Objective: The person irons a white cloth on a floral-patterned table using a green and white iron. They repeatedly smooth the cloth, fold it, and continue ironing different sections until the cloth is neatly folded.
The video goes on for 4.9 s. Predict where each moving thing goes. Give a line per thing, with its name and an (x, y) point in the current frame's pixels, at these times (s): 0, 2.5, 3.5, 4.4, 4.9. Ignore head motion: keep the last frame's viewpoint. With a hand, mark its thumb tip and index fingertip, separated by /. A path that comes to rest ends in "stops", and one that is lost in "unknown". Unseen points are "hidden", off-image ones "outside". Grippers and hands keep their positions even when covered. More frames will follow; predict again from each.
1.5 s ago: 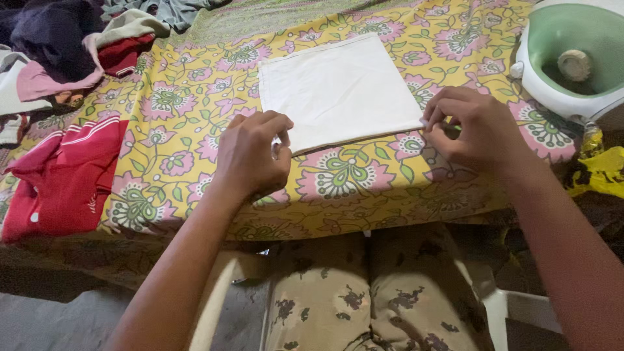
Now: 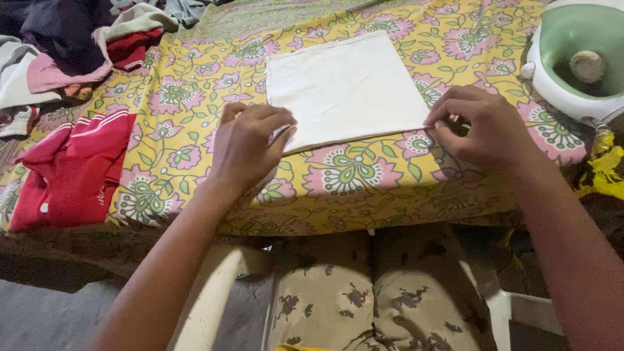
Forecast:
white cloth: (343, 92) (361, 19) (354, 135) (357, 118) (358, 130)
left hand: (293, 130)/(293, 127) outside (290, 50)/(287, 45) (273, 67)/(275, 59) (265, 119)/(272, 110)
right hand: (435, 127)/(432, 125) outside (412, 58)/(419, 58) (442, 76)/(447, 66) (450, 144)/(446, 130)

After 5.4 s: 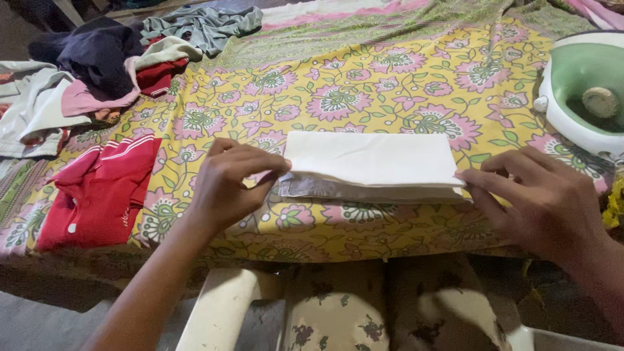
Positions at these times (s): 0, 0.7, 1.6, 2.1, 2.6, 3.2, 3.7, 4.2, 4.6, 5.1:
white cloth: (371, 164) (371, 166) (368, 149) (354, 52) (365, 134) stops
yellow tape-wrapped iron cord: (614, 205) (614, 205) (614, 205) (614, 205) (614, 205) (614, 205) (614, 205) outside outside outside
left hand: (279, 176)/(285, 171) (280, 196)/(289, 192) (299, 118)/(299, 119) (281, 68)/(280, 59) (297, 144)/(297, 138) (342, 144)/(319, 111) (401, 159)/(388, 148) outside/(603, 196) outside outside
right hand: (480, 192)/(467, 178) (469, 203)/(468, 192) (437, 107)/(440, 104) (427, 33)/(426, 22) (441, 117)/(425, 114) (401, 128)/(406, 101) outside (622, 230)/(619, 226) outside outside

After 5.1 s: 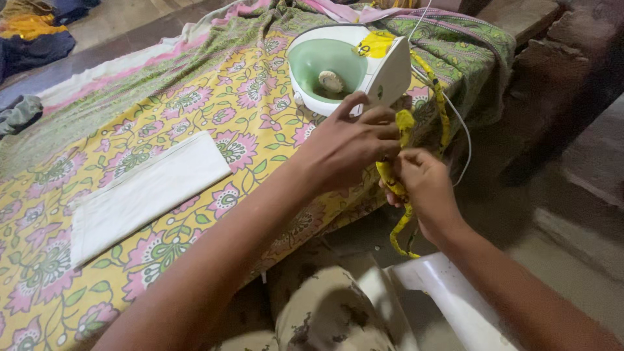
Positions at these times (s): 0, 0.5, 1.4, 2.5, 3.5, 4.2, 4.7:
yellow tape-wrapped iron cord: (395, 161) (383, 150) (395, 137) (391, 138) (400, 142) (405, 150) (392, 137)
left hand: (358, 158)/(397, 151) (373, 168)/(365, 121) (381, 146)/(383, 144) (372, 123)/(380, 143) (382, 172)/(403, 140) (386, 138)/(424, 87) (326, 154)/(343, 94)
right hand: (396, 157)/(395, 158) (384, 167)/(383, 144) (395, 149)/(397, 145) (383, 166)/(401, 127) (411, 140)/(406, 168) (400, 155)/(409, 146) (393, 144)/(401, 141)

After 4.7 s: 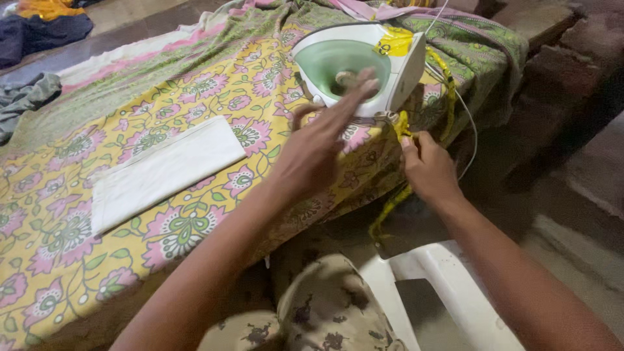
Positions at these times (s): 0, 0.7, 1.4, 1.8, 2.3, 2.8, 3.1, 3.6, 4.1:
green and white iron: (359, 68) (359, 62) (250, 91) (237, 130) (261, 126) (252, 114) (176, 167) (174, 176) (156, 182)
yellow tape-wrapped iron cord: (404, 135) (391, 164) (336, 197) (323, 194) (334, 195) (338, 199) (278, 226) (267, 236) (254, 239)
left hand: (342, 145)/(363, 86) (135, 182)/(118, 149) (148, 203)/(96, 156) (136, 207)/(94, 165) (139, 203)/(100, 167) (112, 190)/(98, 166) (103, 192)/(82, 167) (130, 206)/(85, 172) (138, 217)/(83, 171)
right hand: (405, 139)/(412, 138) (327, 111)/(347, 95) (214, 75)/(232, 46) (179, 92)/(232, 86) (215, 80)/(270, 96) (196, 66)/(254, 80) (111, 123)/(188, 131) (111, 128)/(184, 143) (89, 136)/(165, 146)

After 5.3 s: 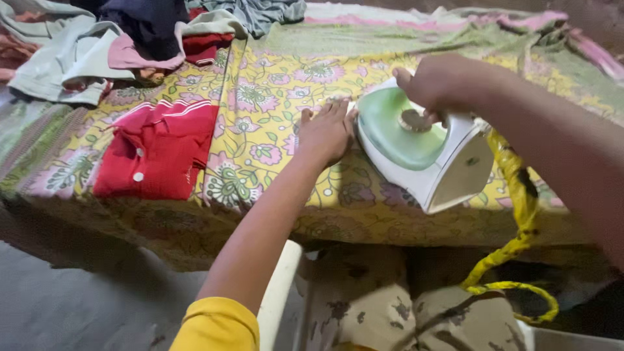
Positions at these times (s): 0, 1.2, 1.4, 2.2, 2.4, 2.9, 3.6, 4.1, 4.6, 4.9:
green and white iron: (421, 141) (494, 132) (508, 138) (410, 128) (404, 125) (413, 137) (458, 141) (489, 144) (548, 146) (555, 135)
yellow tape-wrapped iron cord: (522, 234) (554, 232) (548, 227) (487, 214) (473, 210) (476, 226) (523, 237) (540, 241) (594, 239) (618, 241)
left hand: (352, 116)/(345, 100) (347, 119)/(345, 100) (348, 122)/(348, 102) (339, 95)/(339, 94) (334, 93)/(337, 90) (357, 113)/(358, 108) (350, 127)/(347, 108) stops
right hand: (395, 73)/(427, 112) (478, 68)/(507, 107) (498, 71)/(530, 109) (392, 61)/(423, 97) (381, 63)/(412, 97) (389, 67)/(416, 97) (440, 73)/(469, 111) (480, 79)/(507, 117) (539, 84)/(573, 121) (550, 68)/(582, 107)

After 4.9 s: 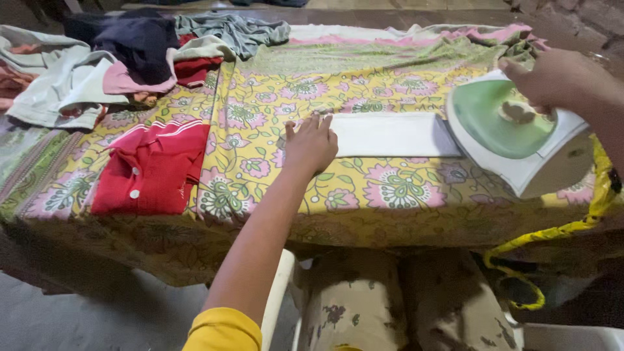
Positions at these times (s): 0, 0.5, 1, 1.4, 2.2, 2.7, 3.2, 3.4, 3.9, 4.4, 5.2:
green and white iron: (517, 132) (387, 121) (396, 124) (419, 125) (457, 133) (478, 131) (519, 145) (475, 129) (388, 129) (390, 134) (441, 141)
yellow tape-wrapped iron cord: (580, 224) (457, 193) (471, 194) (495, 196) (527, 210) (535, 207) (586, 231) (555, 216) (465, 197) (459, 206) (527, 224)
left hand: (327, 132)/(326, 114) (327, 130)/(323, 112) (323, 128)/(320, 108) (325, 127)/(320, 107) (324, 129)/(322, 111) (326, 127)/(323, 109) (324, 125)/(323, 111) (328, 117)/(321, 109) (329, 102)/(310, 94) (336, 112)/(320, 100) (337, 131)/(334, 114)
right hand: (505, 72)/(536, 105) (363, 66)/(396, 94) (374, 69)/(411, 100) (397, 72)/(433, 98) (443, 72)/(471, 102) (465, 72)/(498, 104) (510, 83)/(533, 108) (468, 70)/(480, 86) (367, 67)/(397, 98) (365, 76)/(390, 98) (420, 82)/(447, 113)

